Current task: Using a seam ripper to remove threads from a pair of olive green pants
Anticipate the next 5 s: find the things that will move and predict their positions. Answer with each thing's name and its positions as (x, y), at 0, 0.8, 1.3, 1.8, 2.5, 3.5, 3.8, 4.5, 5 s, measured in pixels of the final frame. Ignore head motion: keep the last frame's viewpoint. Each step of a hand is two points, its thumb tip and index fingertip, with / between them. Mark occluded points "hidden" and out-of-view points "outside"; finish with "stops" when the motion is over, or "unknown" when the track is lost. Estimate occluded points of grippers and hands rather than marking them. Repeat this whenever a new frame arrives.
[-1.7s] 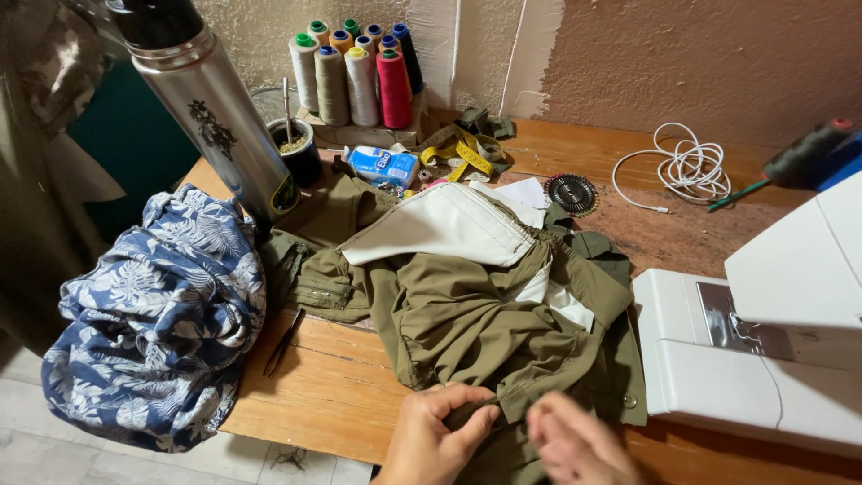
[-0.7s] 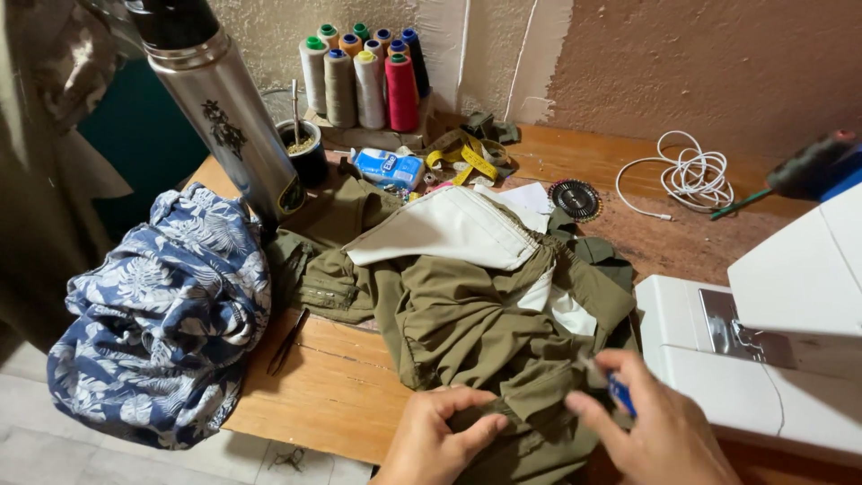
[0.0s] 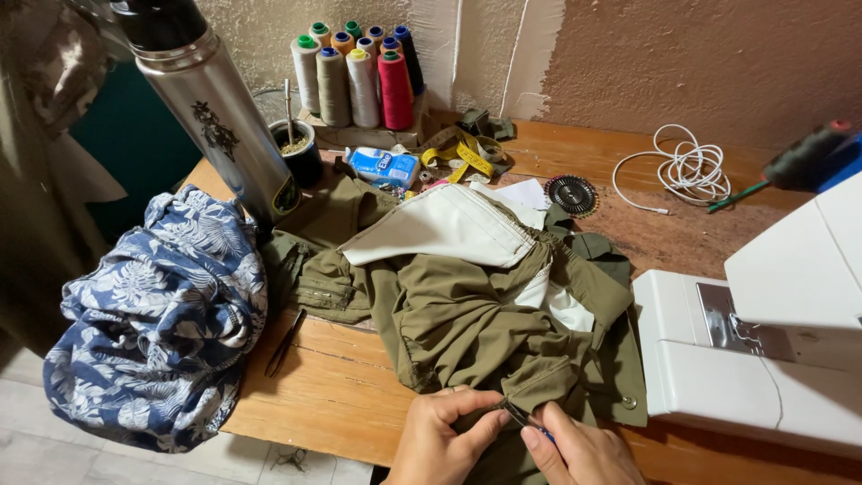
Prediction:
blue-handled seam ripper snips: (532, 424) (521, 422) (553, 397) (590, 367) (610, 394) (534, 431) (530, 429) (579, 399) (578, 384)
left hand: (507, 415)/(507, 403) (508, 423)/(506, 410) (499, 415)/(501, 409) (498, 405)/(499, 411) (507, 421)/(501, 406) (510, 419)/(509, 409) (511, 421)/(513, 410) (521, 417)/(516, 425) (503, 424)/(502, 425)
right hand: (529, 428)/(541, 431) (524, 428)/(524, 427) (542, 436)/(534, 457) (580, 363)/(571, 344) (577, 405)/(589, 385) (527, 433)/(548, 443) (525, 432)/(539, 434) (572, 398)/(554, 371) (569, 398)/(565, 372)

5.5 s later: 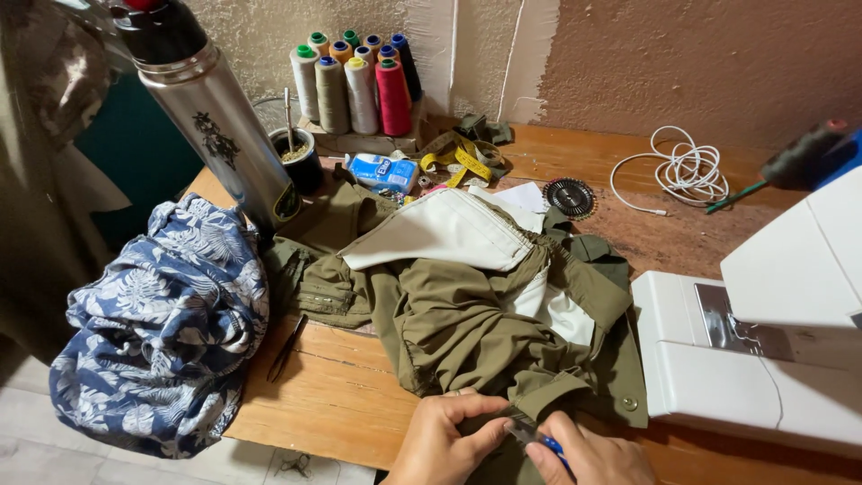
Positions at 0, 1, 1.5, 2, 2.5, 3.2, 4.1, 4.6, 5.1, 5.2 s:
blue-handled seam ripper snips: (543, 439) (536, 430) (532, 428) (585, 391) (582, 382) (542, 426) (534, 423) (609, 406) (596, 366) (569, 374)
left hand: (511, 424)/(512, 408) (513, 425)/(514, 410) (512, 425)/(514, 413) (520, 413)/(519, 417) (496, 422)/(496, 419) (515, 417)/(516, 406) (510, 417)/(513, 407) (522, 428)/(522, 428) (473, 413)/(473, 419) (467, 423)/(461, 436)
right hand: (529, 445)/(551, 445) (531, 432)/(551, 430) (529, 431)/(551, 441) (573, 387)/(565, 370) (570, 396)/(570, 367) (540, 437)/(563, 438) (533, 428)/(555, 435) (564, 429)/(575, 378) (590, 355)/(591, 346) (567, 374)/(566, 360)

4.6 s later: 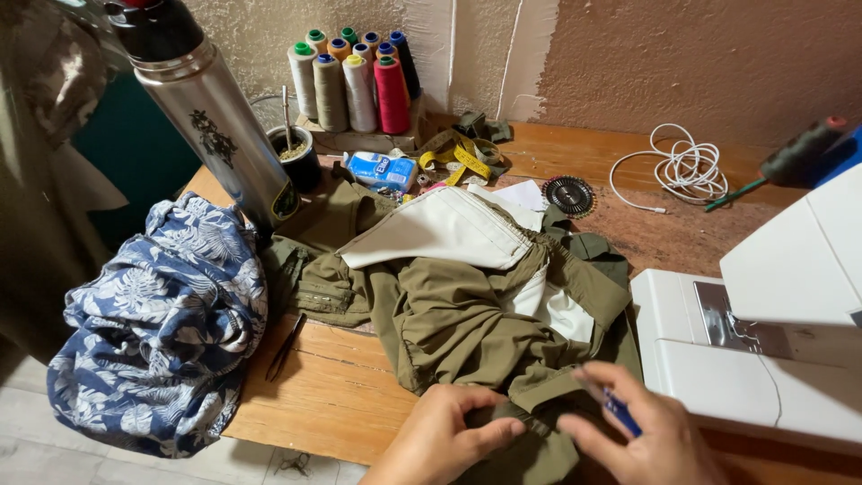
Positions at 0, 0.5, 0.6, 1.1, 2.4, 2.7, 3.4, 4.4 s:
blue-handled seam ripper snips: (610, 404) (597, 364) (570, 372) (599, 425) (527, 427) (525, 426) (586, 392) (545, 434)
left hand: (523, 426)/(522, 427) (474, 412)/(473, 418) (468, 422)/(462, 434) (502, 421)/(494, 409) (506, 416)/(503, 415) (506, 417)/(507, 415) (518, 415)/(515, 425) (510, 414)/(513, 408)
right hand: (564, 427)/(576, 376) (591, 353)/(592, 344) (567, 372)/(567, 358) (568, 425)/(561, 414) (524, 433)/(546, 441) (523, 432)/(546, 441) (566, 403)/(563, 356) (533, 440)/(550, 436)

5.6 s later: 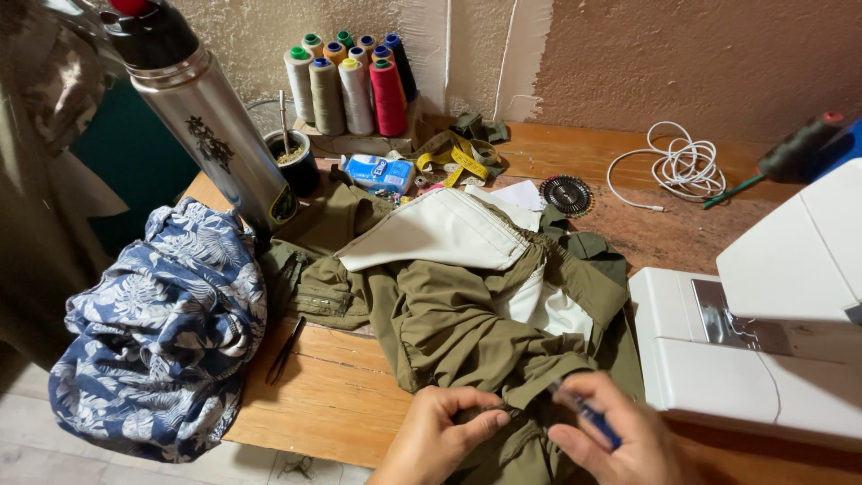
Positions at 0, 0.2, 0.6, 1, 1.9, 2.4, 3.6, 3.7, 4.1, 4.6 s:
blue-handled seam ripper snips: (590, 415) (576, 379) (566, 344) (595, 369) (534, 426) (529, 419) (568, 353) (559, 353) (599, 373) (517, 415)
left hand: (507, 416)/(509, 416) (527, 419)/(513, 426) (503, 410)/(501, 409) (503, 410)/(501, 407) (504, 415)/(503, 409) (504, 414)/(500, 406) (504, 415)/(500, 416) (500, 416)/(496, 415) (503, 418)/(499, 413) (500, 407)/(500, 402)
right hand: (553, 430)/(557, 402) (564, 386)/(566, 355) (565, 342)/(567, 336) (559, 386)/(574, 354) (528, 428)/(547, 432) (529, 428)/(552, 433) (573, 358)/(564, 342) (568, 360)/(557, 346) (563, 387)/(571, 351) (536, 412)/(536, 455)

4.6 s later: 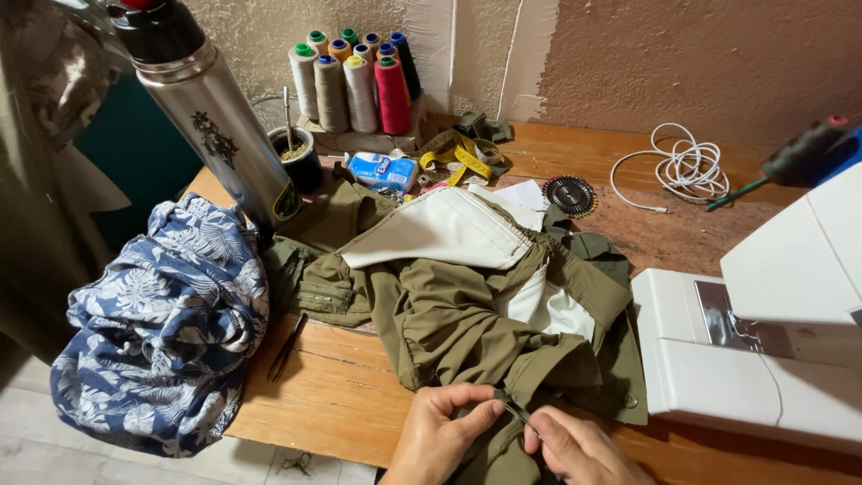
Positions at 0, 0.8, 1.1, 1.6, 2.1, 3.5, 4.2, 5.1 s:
olive green pants: (478, 327) (477, 328) (477, 328) (477, 329) (478, 331) (478, 333) (478, 342) (474, 347)
blue-handled seam ripper snips: (520, 414) (520, 409) (517, 407) (554, 391) (607, 354) (578, 388) (561, 415) (565, 414)
left hand: (502, 406)/(502, 401) (500, 408)/(499, 402) (501, 409)/(502, 406) (516, 415)/(513, 418) (471, 397)/(469, 402) (422, 450)/(434, 421) (428, 363)/(406, 369) (513, 436)/(483, 434)
right hand: (538, 410)/(538, 454) (535, 404)/(539, 449) (532, 405)/(538, 447) (545, 396)/(534, 365) (600, 350)/(600, 347) (542, 418)/(551, 378) (516, 424)/(535, 388) (536, 402)/(508, 385)

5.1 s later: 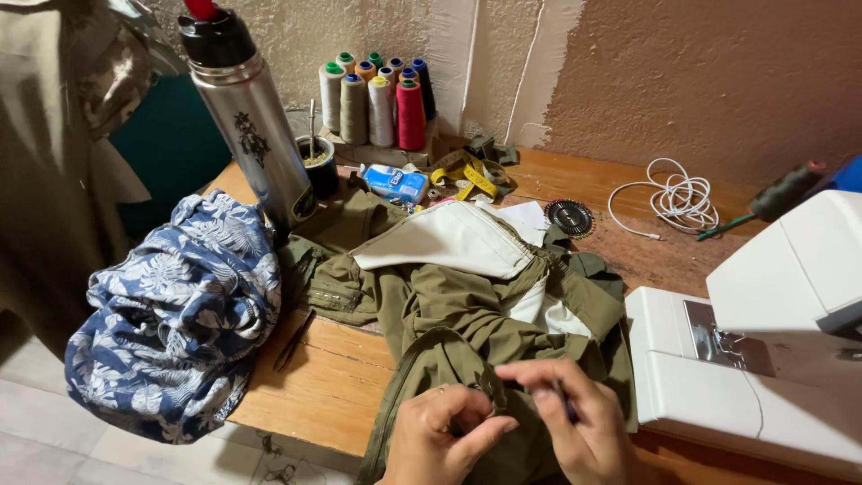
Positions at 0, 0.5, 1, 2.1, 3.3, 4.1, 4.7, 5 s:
blue-handled seam ripper snips: (563, 400) (515, 407) (534, 386) (521, 386) (519, 384) (518, 382) (524, 386) (528, 385)
left hand: (513, 422)/(485, 420) (489, 394)/(488, 400) (505, 391)/(509, 389) stops
right hand: (537, 387)/(511, 374) (494, 415)/(483, 400) (513, 382)/(519, 370) (535, 384)/(536, 425) (530, 386)/(530, 420) (525, 390)/(534, 417) (530, 386)/(535, 418) (543, 384)/(537, 416)

